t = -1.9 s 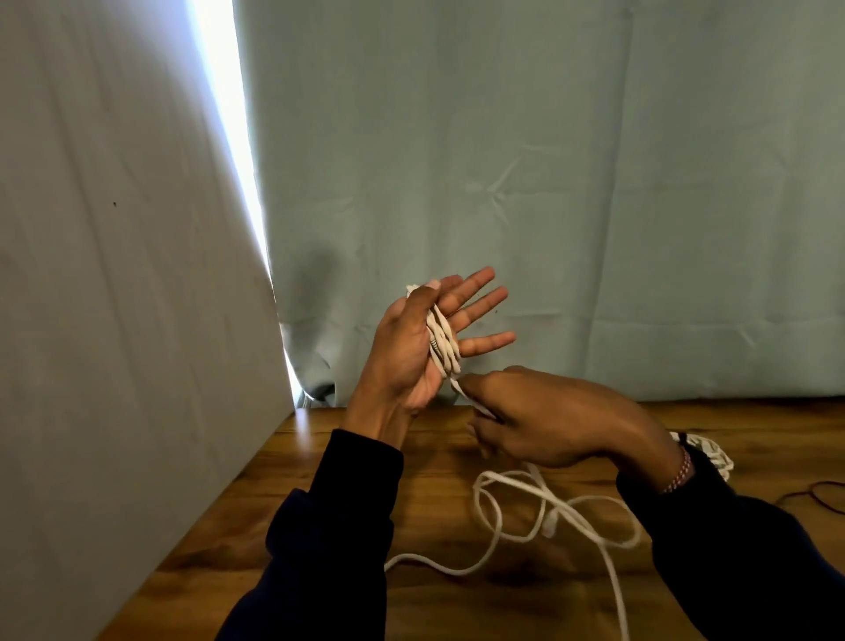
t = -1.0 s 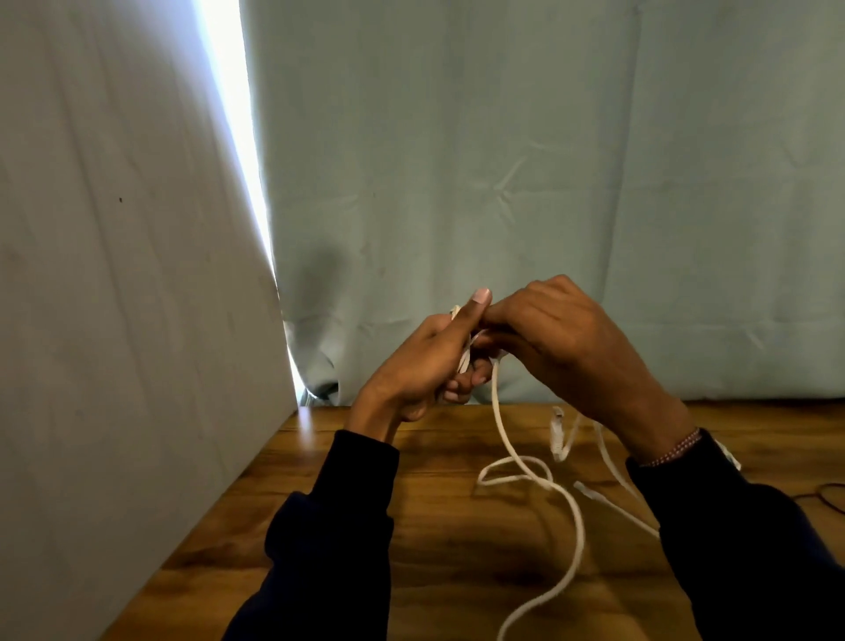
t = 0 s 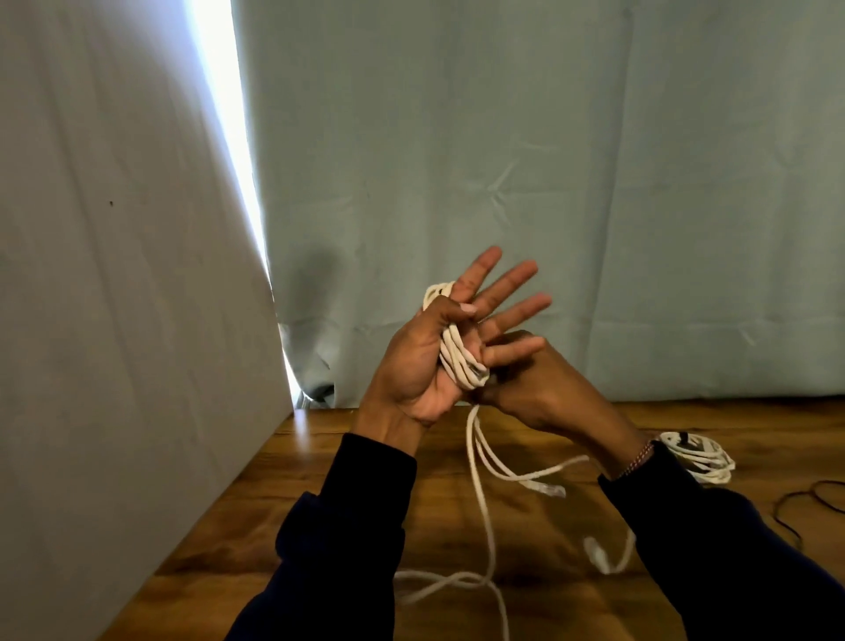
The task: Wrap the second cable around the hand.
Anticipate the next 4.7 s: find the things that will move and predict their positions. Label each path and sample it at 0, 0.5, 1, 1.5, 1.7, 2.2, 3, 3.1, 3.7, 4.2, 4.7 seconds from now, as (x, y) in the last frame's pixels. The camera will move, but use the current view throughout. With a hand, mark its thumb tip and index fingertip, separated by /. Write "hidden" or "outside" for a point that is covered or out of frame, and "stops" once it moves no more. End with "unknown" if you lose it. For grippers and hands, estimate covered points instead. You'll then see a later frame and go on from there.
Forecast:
white network cable: (457, 349) (431, 338) (445, 347) (463, 352) (472, 352) (475, 356) (472, 356) (469, 353) (478, 340) (488, 366) (505, 392)
white network cable: hidden hidden hidden (583, 549) (583, 549) (583, 549) (583, 549) (583, 549) (583, 549) (583, 549) outside
left hand: (488, 310)/(511, 256) (428, 286)/(425, 248) (458, 305)/(474, 320) (456, 280)/(523, 360) (504, 308)/(495, 369) (493, 319)/(474, 348) (474, 315)/(456, 351) (471, 317)/(450, 352) (471, 299)/(485, 328) (474, 315)/(460, 350) (488, 340)/(474, 374)
right hand: (463, 385)/(458, 364) (462, 399)/(469, 407) (471, 366)/(454, 352) (502, 320)/(489, 304) (517, 314)/(487, 289) (490, 333)/(470, 310) (479, 333)/(453, 298) (476, 332)/(456, 300) (493, 314)/(484, 292) (507, 396)/(503, 341) outside

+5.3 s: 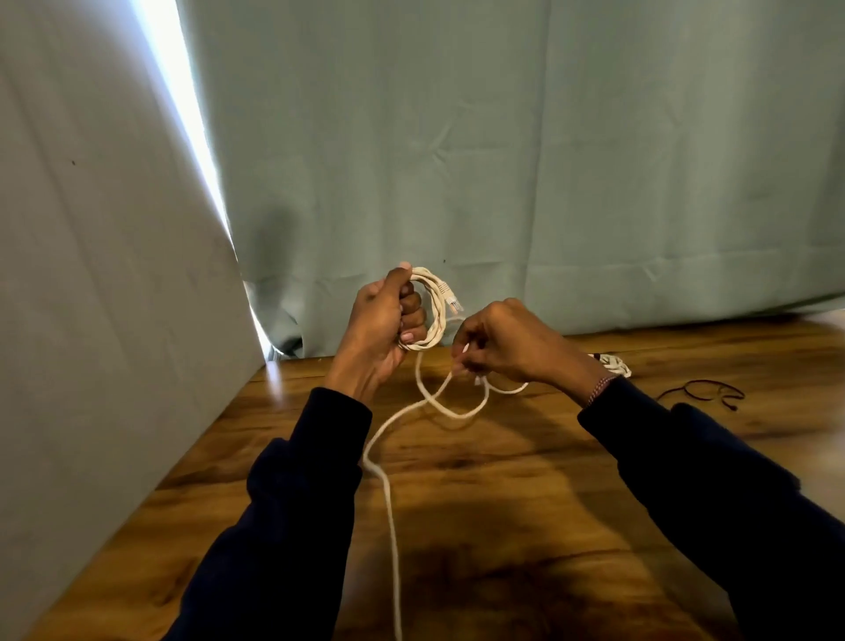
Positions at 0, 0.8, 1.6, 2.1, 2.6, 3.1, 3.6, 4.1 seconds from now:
white network cable: (428, 308) (419, 289) (430, 271) (431, 306) (438, 293) (432, 280) (426, 272) (427, 272)
white network cable: (442, 397) (437, 348) (443, 357) (442, 376) stops
left hand: (408, 269)/(404, 296) (398, 253)/(400, 276) (407, 235)/(409, 257) (416, 271)/(419, 295) (429, 252)/(427, 281) (427, 240)/(440, 267) (410, 230)/(419, 263) (416, 235)/(427, 261)
right hand: (454, 364)/(454, 358) (445, 309)/(449, 305) (470, 283)/(469, 291) (461, 241)/(439, 252) (440, 272)/(433, 243) (444, 256)/(434, 252) (431, 270)/(439, 266) (430, 280)/(454, 255)

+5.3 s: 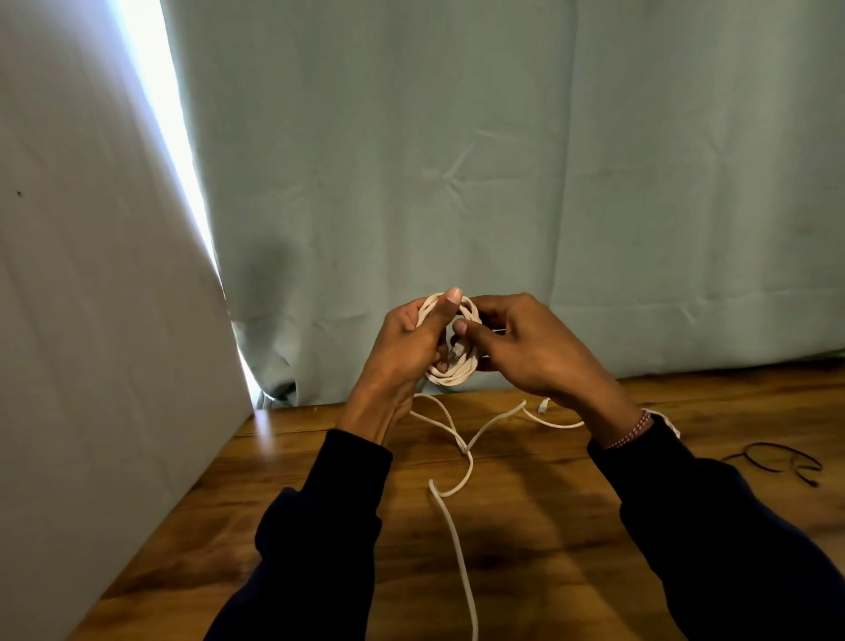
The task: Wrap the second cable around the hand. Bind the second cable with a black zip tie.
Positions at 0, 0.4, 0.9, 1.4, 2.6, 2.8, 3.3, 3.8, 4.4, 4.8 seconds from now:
white network cable: (450, 340) (454, 331) (453, 333) (469, 323) (476, 329) (471, 337) (472, 330) (484, 313) (603, 363) (682, 454)
left hand: (457, 288)/(469, 310) (444, 300)/(465, 313) (444, 293)/(457, 315) (450, 292)/(474, 305) (461, 287)/(481, 310) (464, 289)/(482, 314) (463, 291)/(486, 309) (472, 275)/(486, 303) (574, 321)/(596, 352) (656, 414)/(678, 441)
right hand: (456, 318)/(444, 315) (466, 308)/(452, 298) (471, 307)/(449, 273) (491, 298)/(462, 270) (496, 274)/(471, 298) (478, 286)/(463, 304) (492, 277)/(471, 302) (514, 260)/(485, 279) (717, 298)/(678, 307) (754, 512)/(722, 476)

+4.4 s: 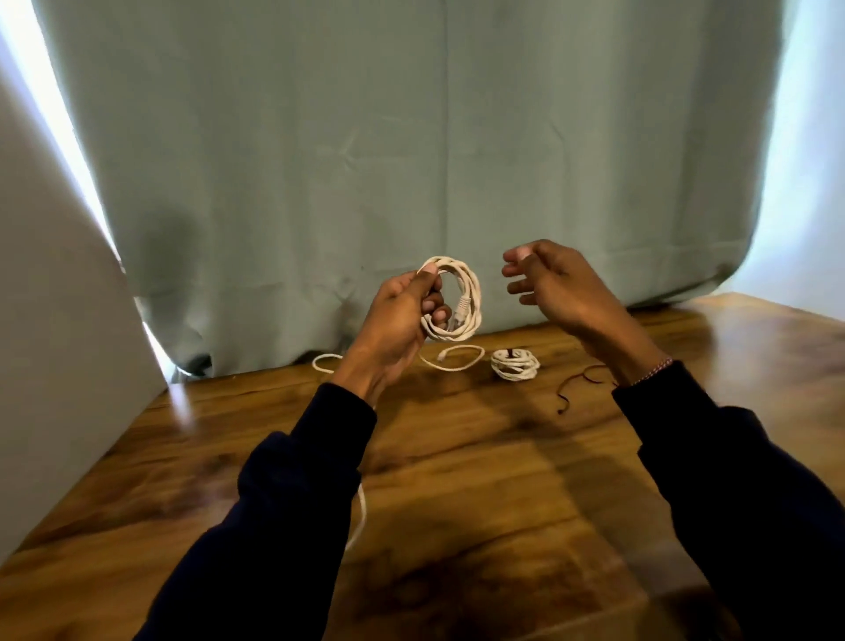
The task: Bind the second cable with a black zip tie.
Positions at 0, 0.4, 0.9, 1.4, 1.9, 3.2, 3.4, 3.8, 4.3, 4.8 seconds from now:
white network cable: (450, 299) (513, 364) (489, 369) (435, 327) (362, 294) (343, 276) (358, 281) (362, 284) (359, 295) (343, 297)
black zip tie: (562, 385) (562, 385) (555, 386) (486, 300) (375, 270) (375, 273) (378, 273) (373, 268) (365, 281) (350, 279)
left hand: (430, 269)/(443, 290) (497, 338)/(508, 354) (478, 344)/(494, 351) (419, 302)/(431, 318) (346, 266)/(365, 281) (325, 250)/(348, 262) (342, 253)/(363, 258) (343, 256)/(362, 274) (348, 254)/(367, 266) (321, 260)/(333, 253)
right hand: (524, 246)/(507, 256) (572, 406)/(556, 385) (550, 413)/(549, 417) (475, 300)/(462, 296) (372, 268)/(372, 248) (353, 271)/(355, 260) (358, 269)/(361, 260) (360, 263)/(371, 253) (359, 276)/(368, 265) (335, 274)/(340, 265)

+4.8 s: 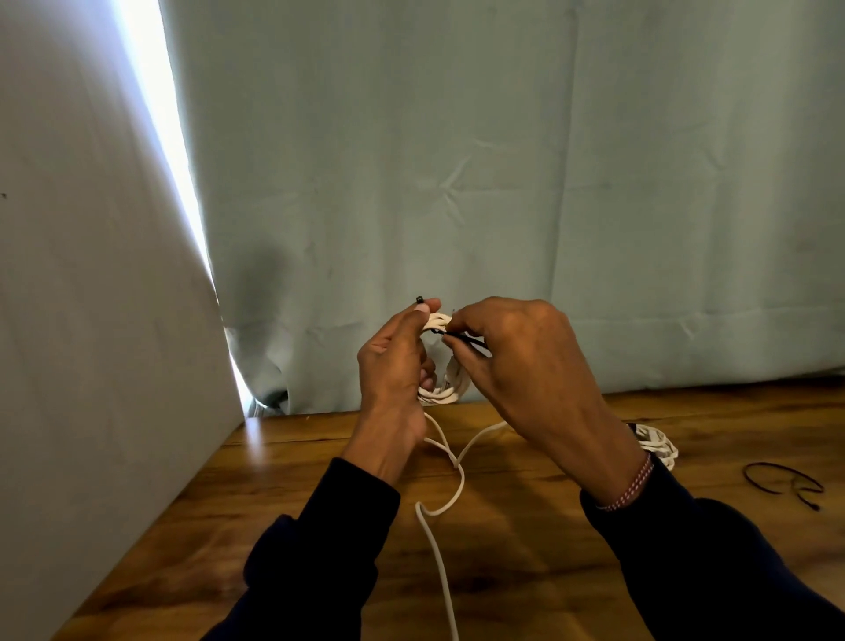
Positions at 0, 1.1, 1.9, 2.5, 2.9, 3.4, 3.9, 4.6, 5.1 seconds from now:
white network cable: (444, 358) (456, 363) (456, 360) (457, 361) (459, 360) (462, 361) (448, 363) (445, 370) (451, 367)
black zip tie: (452, 334) (450, 327) (473, 322) (474, 324) (466, 334) (460, 362) (452, 368) (442, 329) (460, 306)
left hand: (422, 312)/(435, 304) (439, 292)/(453, 293) (456, 277)/(477, 281) (456, 279)/(477, 281) (459, 285)/(471, 275) (470, 287)/(487, 283) (443, 298)/(461, 302) (435, 303)/(455, 303) (440, 297)/(457, 297)
right hand: (443, 334)/(448, 322) (466, 299)/(463, 279) (488, 282)/(481, 260) (491, 281)/(481, 263) (481, 297)/(472, 279) (494, 283)/(488, 245) (453, 402)/(418, 380) (453, 334)/(442, 314) (476, 299)/(465, 266)

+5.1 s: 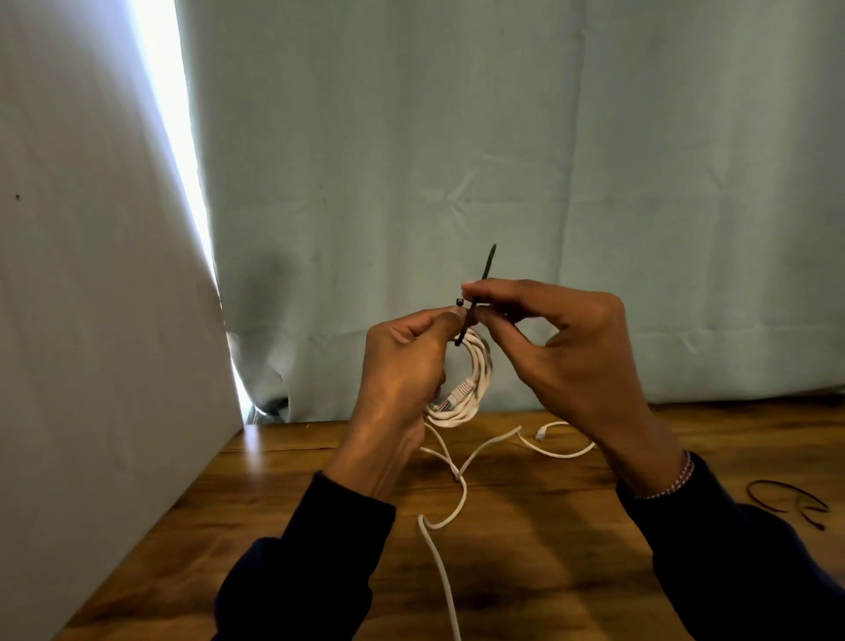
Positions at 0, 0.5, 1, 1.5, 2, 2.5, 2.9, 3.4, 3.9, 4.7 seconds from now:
white network cable: (459, 378) (464, 380) (463, 379) (463, 378) (460, 378) (462, 379) (464, 382) (470, 384) (480, 394) (482, 387)
black zip tie: (470, 317) (472, 336) (481, 333) (480, 335) (476, 335) (477, 337) (477, 339) (484, 333) (500, 326) (503, 320)
left hand: (449, 307)/(465, 308) (464, 305)/(478, 305) (462, 303)/(474, 299) (462, 305)/(474, 302) (457, 305)/(469, 301) (459, 306)/(473, 303) (470, 310)/(482, 307) (477, 323)/(494, 320) (489, 331)/(516, 340) (486, 327)/(504, 352)
right hand: (486, 311)/(477, 277) (501, 310)/(492, 287) (499, 308)/(503, 281) (500, 310)/(503, 284) (495, 313)/(498, 288) (493, 311)/(492, 288) (493, 306)/(484, 291) (502, 299)/(495, 278) (521, 274)/(515, 293) (499, 301)/(496, 312)

